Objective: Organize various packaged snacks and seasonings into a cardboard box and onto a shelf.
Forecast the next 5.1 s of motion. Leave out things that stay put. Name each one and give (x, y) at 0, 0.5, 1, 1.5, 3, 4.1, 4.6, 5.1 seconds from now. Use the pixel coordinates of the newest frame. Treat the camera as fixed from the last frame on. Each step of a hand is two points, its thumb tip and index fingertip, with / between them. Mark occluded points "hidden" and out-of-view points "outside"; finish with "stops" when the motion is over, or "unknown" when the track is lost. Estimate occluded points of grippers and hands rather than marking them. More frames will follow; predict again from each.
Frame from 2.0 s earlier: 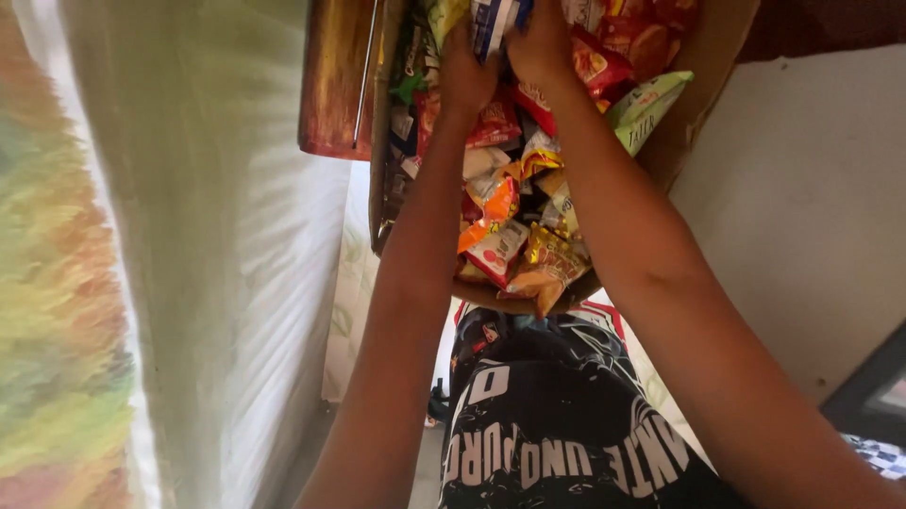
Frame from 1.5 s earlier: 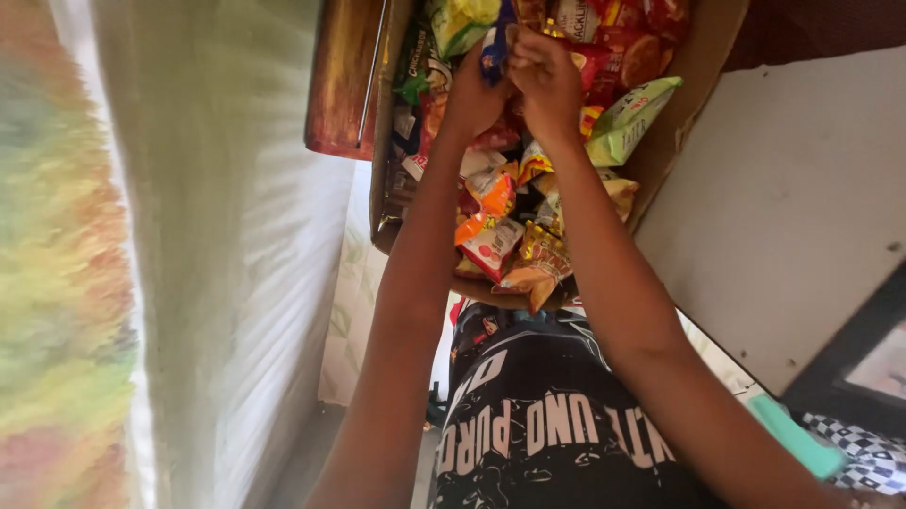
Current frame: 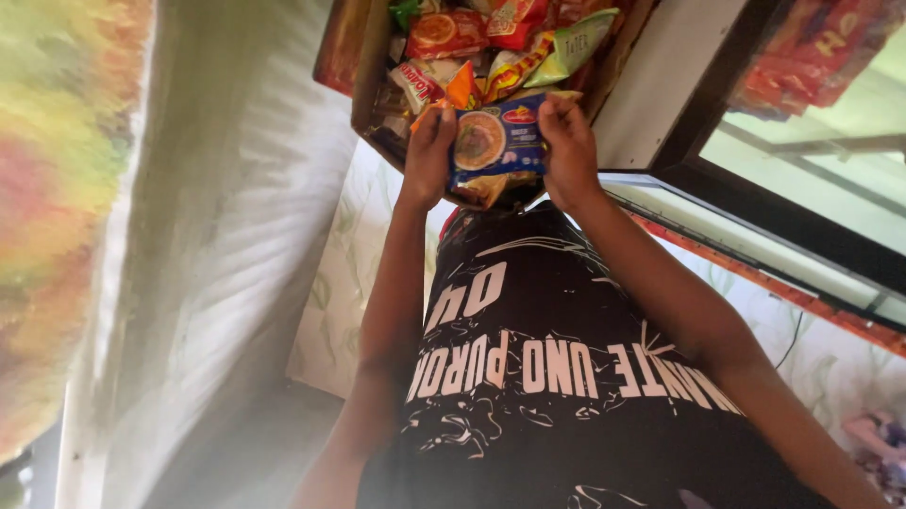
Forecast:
blue beef noodle packet: (498, 139) (489, 136) (487, 134) (488, 149) (513, 124) (502, 137) (507, 153) (505, 158)
left hand: (449, 118)/(455, 130) (444, 127)/(452, 108) (454, 125)/(441, 131) (443, 107)/(446, 132) (473, 132)/(466, 121) (458, 114)/(450, 134) (464, 118)/(468, 113) (462, 121)/(472, 134)
right hand: (548, 104)/(543, 100) (537, 131)/(538, 111) (537, 122)/(531, 132) (531, 122)/(527, 133) (560, 128)/(545, 122) (538, 132)/(535, 151) (542, 140)/(529, 142) (545, 133)/(532, 153)

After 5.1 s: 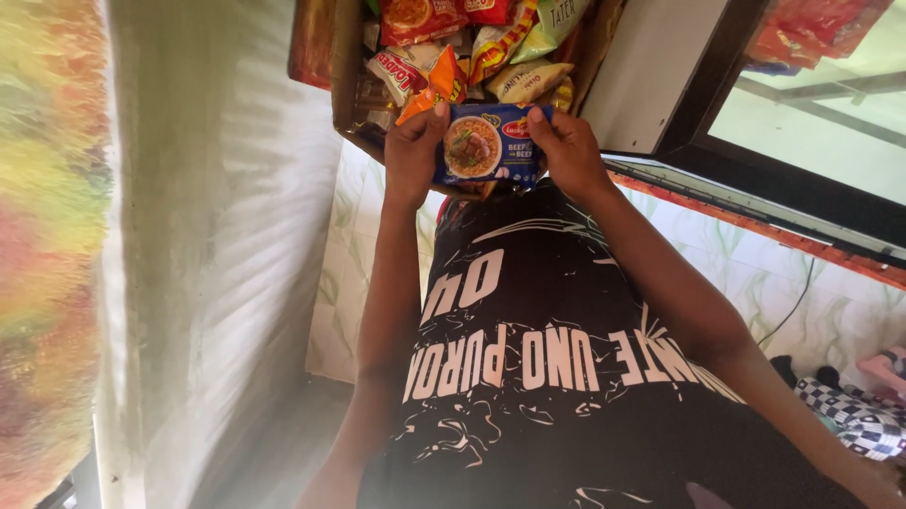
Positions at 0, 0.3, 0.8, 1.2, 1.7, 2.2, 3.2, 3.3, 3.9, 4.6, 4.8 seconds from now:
blue beef noodle packet: (491, 144) (491, 136) (485, 131) (489, 140) (489, 151) (495, 148) (567, 191) (606, 195) (749, 101) outside outside
left hand: (441, 109)/(455, 121) (436, 104)/(439, 115) (449, 125)/(435, 87) (472, 149)/(463, 106) (450, 115)/(463, 119) (444, 108)/(463, 130) (557, 169)/(550, 156) (601, 178)/(590, 162) (742, 121)/(734, 87) (829, 39)/outside (834, 27)/outside
right hand: (532, 114)/(520, 135) (531, 113)/(513, 120) (530, 128)/(513, 122) (535, 138)/(514, 129) (529, 137)/(542, 176) (530, 138)/(520, 143) (609, 218)/(599, 186) (648, 210)/(639, 187) (762, 125)/(777, 104) outside outside

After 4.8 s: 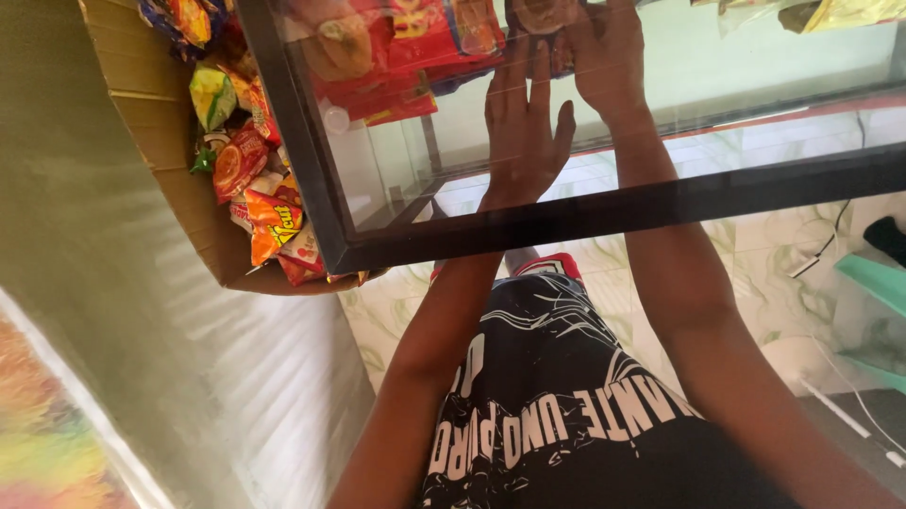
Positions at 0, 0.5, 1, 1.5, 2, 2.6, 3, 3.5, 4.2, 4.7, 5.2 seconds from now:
red chicken noodle packet: hidden hidden hidden hidden hidden hidden hidden (340, 55) (332, 62) (297, 148) (313, 230)
light green Tater snack bag: (353, 174) (353, 174) (353, 174) (353, 174) (353, 174) (345, 51) (371, 67) (342, 78) (388, 62) stops
red snack packet with white back: (292, 140) (292, 140) (292, 140) (292, 140) (292, 140) (268, 79) (273, 83) (291, 91) stops
yellow and red striped Oishi bag: (320, 192) (320, 192) (320, 192) (320, 192) (320, 192) (339, 89) (345, 97) (344, 96) (342, 94) (362, 106) (362, 106)
cream Oishi cracklings bag: (367, 223) (367, 223) (367, 223) (367, 223) (345, 148) (404, 160) stops
left hand: (568, 105)/(539, 47) (557, 109)/(529, 51) (533, 210)/(538, 182) (354, 279)/(346, 267) (312, 186)/(305, 167) (313, 101)/(271, 66) (269, 97)/(238, 63) (283, 81)/(234, 59) (310, 82)/(308, 71) (296, 155)/(316, 156) (286, 243)/(291, 219)
right hand: (568, 9)/outside (539, 11)/(551, 2) (554, 149)/(564, 131) (391, 293)/(379, 283) (303, 171)/(286, 156) (315, 65)/(303, 41) (334, 70)/(357, 38) (331, 97)/(321, 70) (353, 99)/(355, 47) (317, 189)/(294, 157) (360, 227)/(363, 215)

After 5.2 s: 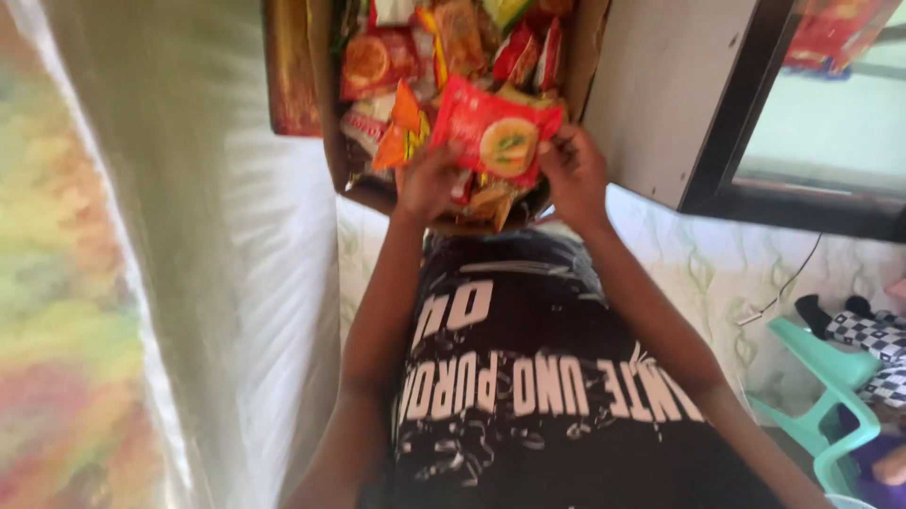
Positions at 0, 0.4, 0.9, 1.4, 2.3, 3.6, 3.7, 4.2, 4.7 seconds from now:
red chicken noodle packet: (494, 133) (498, 184) (498, 187) (496, 189) (480, 180) (490, 180) (495, 179) (492, 203) (502, 203)
left hand: (449, 138)/(459, 117) (451, 141)/(456, 154) (440, 143)/(452, 160) (442, 139)/(465, 131) (428, 148)/(454, 136) (438, 160)/(462, 149) (445, 171)/(463, 162) (431, 175)/(452, 188) (438, 167)/(466, 172)
right hand: (539, 147)/(541, 136) (539, 170)/(538, 171) (559, 164)/(543, 166) (562, 167)/(544, 162) (543, 182)/(526, 186) (528, 197)/(542, 160) (534, 188)/(548, 158) (540, 164)/(530, 161) (558, 164)/(545, 161)

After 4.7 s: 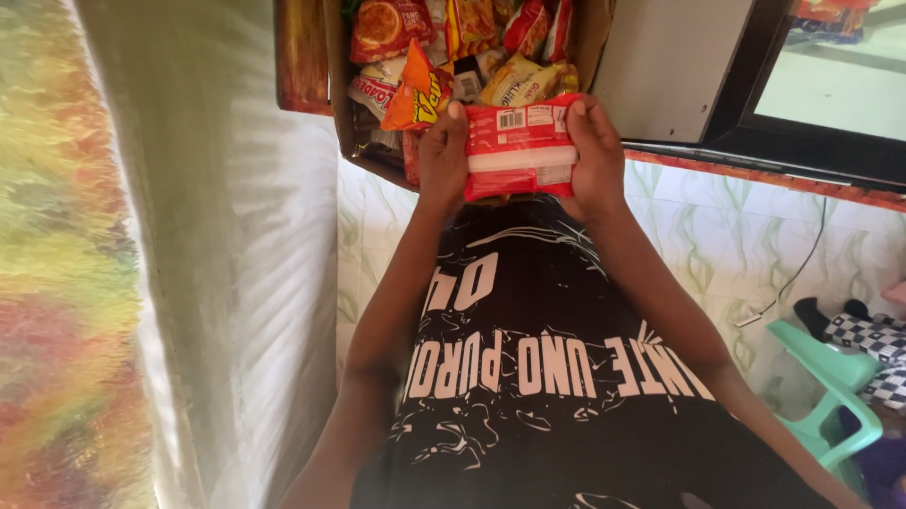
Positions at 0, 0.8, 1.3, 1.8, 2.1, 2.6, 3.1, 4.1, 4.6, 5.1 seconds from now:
red chicken noodle packet: (520, 148) (528, 132) (511, 149) (592, 205) (660, 162) (811, 27) outside outside outside outside
left hand: (455, 112)/(483, 122) (511, 159)/(504, 118) (514, 189)/(493, 137) (593, 250)/(594, 199) (651, 195)/(635, 163) (735, 86)/(733, 28) (761, 40)/outside (739, 48)/outside (740, 49)/outside (602, 147)/(620, 127)
right hand: (581, 107)/(567, 105) (552, 124)/(573, 89) (546, 162)/(545, 146) (614, 215)/(608, 190) (675, 171)/(667, 163) (791, 60)/(808, 44) outside outside outside (673, 117)/(698, 87)

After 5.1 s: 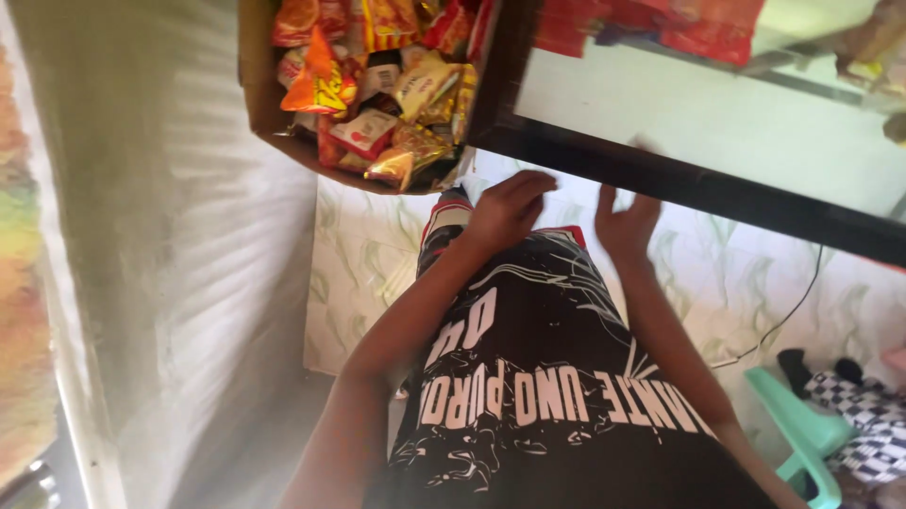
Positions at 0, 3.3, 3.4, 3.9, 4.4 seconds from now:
red and blue Ho-Mi noodle packet: hidden outside outside outside (436, 10)
orange snack bag with yellow lettering: (319, 78) (319, 78) (319, 78) (350, 38) (334, 53)
left hand: (540, 197)/(554, 181) outside outside outside (376, 43)/(372, 38)
right hand: (608, 175)/(631, 150) outside outside outside (441, 73)/(457, 26)

